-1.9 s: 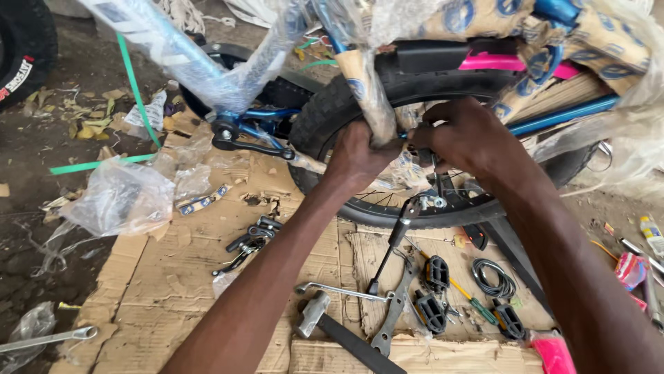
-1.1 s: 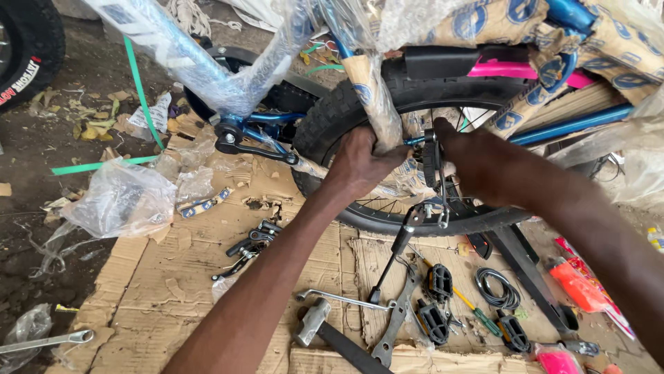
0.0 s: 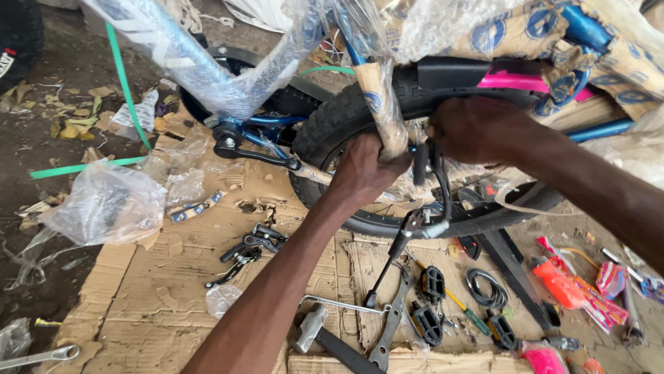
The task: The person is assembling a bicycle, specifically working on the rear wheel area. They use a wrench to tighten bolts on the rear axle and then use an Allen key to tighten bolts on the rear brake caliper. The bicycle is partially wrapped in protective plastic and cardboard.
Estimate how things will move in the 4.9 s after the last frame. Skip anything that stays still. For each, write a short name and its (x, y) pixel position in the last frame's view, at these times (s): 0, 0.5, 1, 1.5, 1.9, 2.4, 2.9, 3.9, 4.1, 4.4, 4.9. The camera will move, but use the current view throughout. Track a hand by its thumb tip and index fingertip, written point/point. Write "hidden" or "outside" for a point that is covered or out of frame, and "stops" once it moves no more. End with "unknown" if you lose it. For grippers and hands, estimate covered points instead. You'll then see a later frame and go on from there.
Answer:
black bicycle brake caliper: (434, 175) (432, 186) (277, 308) (288, 309) stops
left hand: (412, 158)/(400, 158) (409, 152)/(400, 144) (374, 171)/(359, 158) outside outside outside outside outside outside outside (412, 151)/(401, 151)
right hand: (432, 129)/(437, 130) (417, 157)/(446, 135) (304, 308)/(305, 297) outside outside outside outside outside outside outside outside

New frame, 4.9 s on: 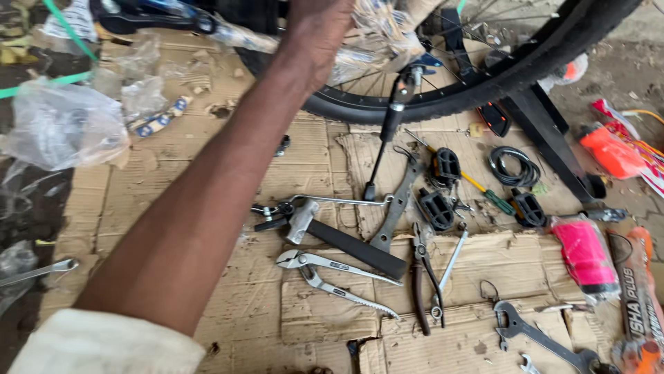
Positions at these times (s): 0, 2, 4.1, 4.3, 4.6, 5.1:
silver groove-joint pliers: (332, 278) (378, 63) (336, 31) (382, 39) (363, 72) (397, 48)
right hand: (572, 353)/(573, 337) (402, 48)/(361, 18) (330, 32)/(286, 29) (377, 47)/(318, 47) (364, 91)/(320, 97) (398, 96)/(403, 134)

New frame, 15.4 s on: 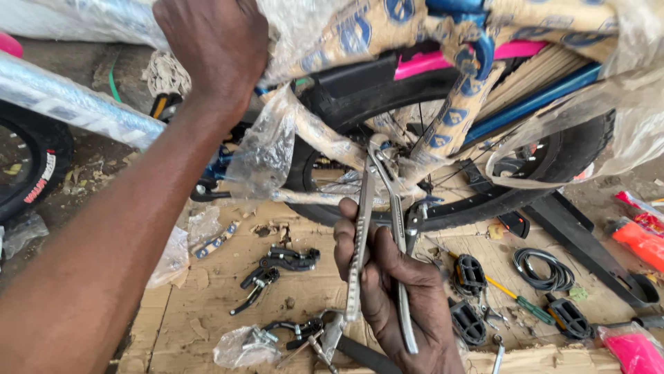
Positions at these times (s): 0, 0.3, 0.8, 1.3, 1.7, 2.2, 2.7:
silver groove-joint pliers: (380, 229) (378, 220) (414, 217) (358, 221) (295, 220) (409, 215) (378, 276)
right hand: (393, 235)/(351, 210) (385, 226)/(346, 201) (445, 221)/(429, 264) (355, 168)/(336, 189) (320, 153)/(301, 165) (416, 257)/(381, 252) (353, 321)/(372, 301)

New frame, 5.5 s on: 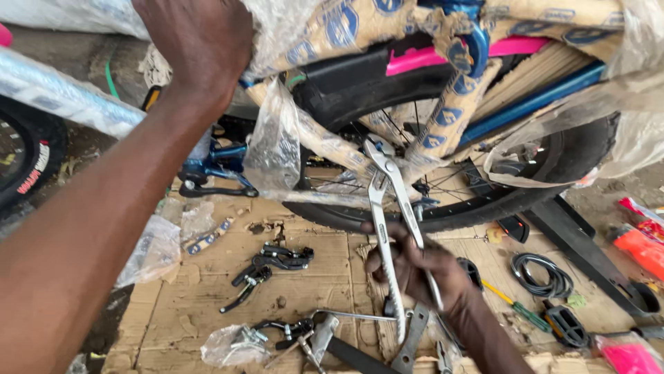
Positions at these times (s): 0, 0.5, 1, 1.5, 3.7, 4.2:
silver groove-joint pliers: (397, 223) (407, 221) (407, 219) (408, 220) (301, 360) outside
right hand: (410, 249)/(368, 232) (422, 229)/(381, 231) (419, 227)/(385, 242) (421, 225)/(395, 244) outside (322, 336)/(316, 320)

